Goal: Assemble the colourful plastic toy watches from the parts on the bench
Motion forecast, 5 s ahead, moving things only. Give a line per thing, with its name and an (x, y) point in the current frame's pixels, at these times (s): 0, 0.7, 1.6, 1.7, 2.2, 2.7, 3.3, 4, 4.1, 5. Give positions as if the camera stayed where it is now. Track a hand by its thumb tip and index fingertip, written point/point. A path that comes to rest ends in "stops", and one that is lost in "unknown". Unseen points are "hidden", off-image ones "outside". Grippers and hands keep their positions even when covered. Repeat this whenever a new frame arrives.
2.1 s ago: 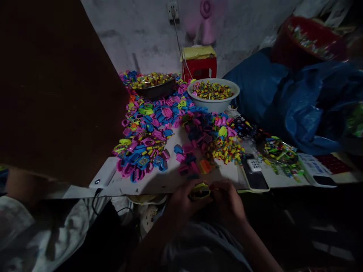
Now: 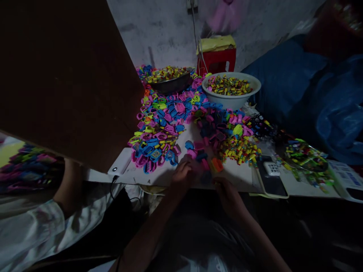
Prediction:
pink toy watch shell: (191, 166) (198, 184) (203, 190) (203, 189) (161, 213) (151, 207) (200, 194) (203, 201) stops
small yellow toy insert: hidden hidden hidden hidden hidden hidden hidden (231, 170) (230, 171) (221, 197)
left hand: (194, 171)/(195, 169) (210, 193)/(205, 175) (215, 197)/(212, 180) (215, 197)/(212, 179) (169, 220)/(169, 210) (162, 209)/(162, 204) (210, 202)/(209, 189) (214, 209)/(213, 191) (214, 205)/(211, 190) (219, 208)/(214, 188)
right hand: (218, 186)/(214, 180) (217, 193)/(213, 186) (224, 196)/(219, 189) (223, 196)/(217, 191) (180, 210)/(177, 211) (187, 212)/(182, 213) (224, 166)/(221, 161) (228, 170)/(227, 165) unknown

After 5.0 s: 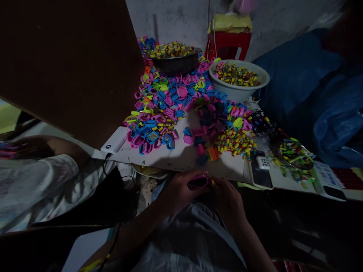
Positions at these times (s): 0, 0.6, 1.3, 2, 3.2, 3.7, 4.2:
pink toy watch shell: (198, 181) (193, 187) (190, 186) hidden hidden hidden hidden
pink toy watch shell: (189, 140) (189, 140) (189, 140) (189, 140) (188, 170) (189, 173) (189, 176)
left hand: (210, 191)/(208, 173) (205, 193)/(202, 184) (201, 188)/(200, 181) (146, 114)/(137, 104) (192, 179)/(197, 175) unknown
right hand: (216, 188)/(208, 181) (203, 197)/(203, 195) (198, 196)/(198, 195) (225, 160)/(226, 156) unknown

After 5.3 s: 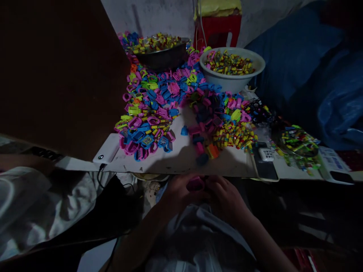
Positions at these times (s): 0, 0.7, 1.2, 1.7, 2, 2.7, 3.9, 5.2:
pink toy watch shell: (196, 184) (188, 177) hidden hidden hidden hidden hidden hidden
pink toy watch shell: (200, 148) (200, 148) (200, 148) (200, 148) (200, 148) (197, 148) (199, 175) (144, 121)
left hand: (209, 194)/(205, 176) (196, 177)/(195, 169) (150, 118)/(137, 106) (143, 116)/(136, 104) (141, 111)/(132, 102) (199, 149)/(201, 145) (207, 185)/(206, 165) (155, 123)/(146, 106)
right hand: (207, 193)/(204, 188) (197, 186)/(199, 179) (217, 150)/(218, 143) (218, 155)/(218, 149) (223, 160)/(225, 157) (221, 166)/(221, 162) (217, 183)/(217, 179) (217, 174)/(217, 164)

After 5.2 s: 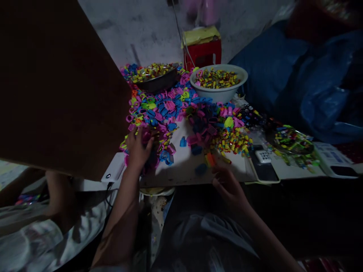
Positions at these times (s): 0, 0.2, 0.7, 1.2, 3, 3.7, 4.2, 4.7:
blue toy watch shell: (201, 169) (201, 169) (201, 169) (201, 169) (201, 169) (199, 170) (200, 183) (189, 182)
left hand: (155, 139)/(146, 126) (198, 183)/(201, 165) (214, 190)/(217, 190) (212, 196)/(214, 180) (203, 205)/(211, 201) (203, 173)/(201, 162) (209, 192)/(198, 174) (196, 186)/(189, 179)
right hand: (214, 180)/(213, 171) (214, 180)/(212, 172) (210, 190)/(206, 181) (209, 189)/(204, 181) (210, 186)/(200, 181) (230, 163)/(229, 160) (217, 185)/(219, 186) (212, 203)/(204, 197)

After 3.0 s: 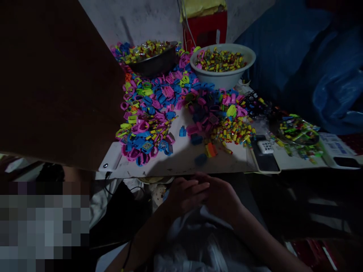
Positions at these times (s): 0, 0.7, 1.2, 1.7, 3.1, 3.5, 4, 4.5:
blue toy watch shell: (201, 160) (198, 161) (198, 177) (186, 176) (195, 188) (194, 189) (193, 191) (193, 200)
left hand: (202, 195)/(210, 192) (203, 164)/(201, 153) (209, 184)/(197, 166) (196, 177)/(188, 170) (211, 196)/(205, 175) (208, 195)/(203, 174) (210, 199)/(206, 184) (202, 182)/(190, 198)
right hand: (210, 177)/(200, 172) (230, 154)/(229, 151) (218, 177)/(219, 178) (210, 192)/(202, 186) (215, 190)/(212, 185) (214, 191)/(208, 190) (212, 196)/(209, 192) (208, 197)/(208, 200)

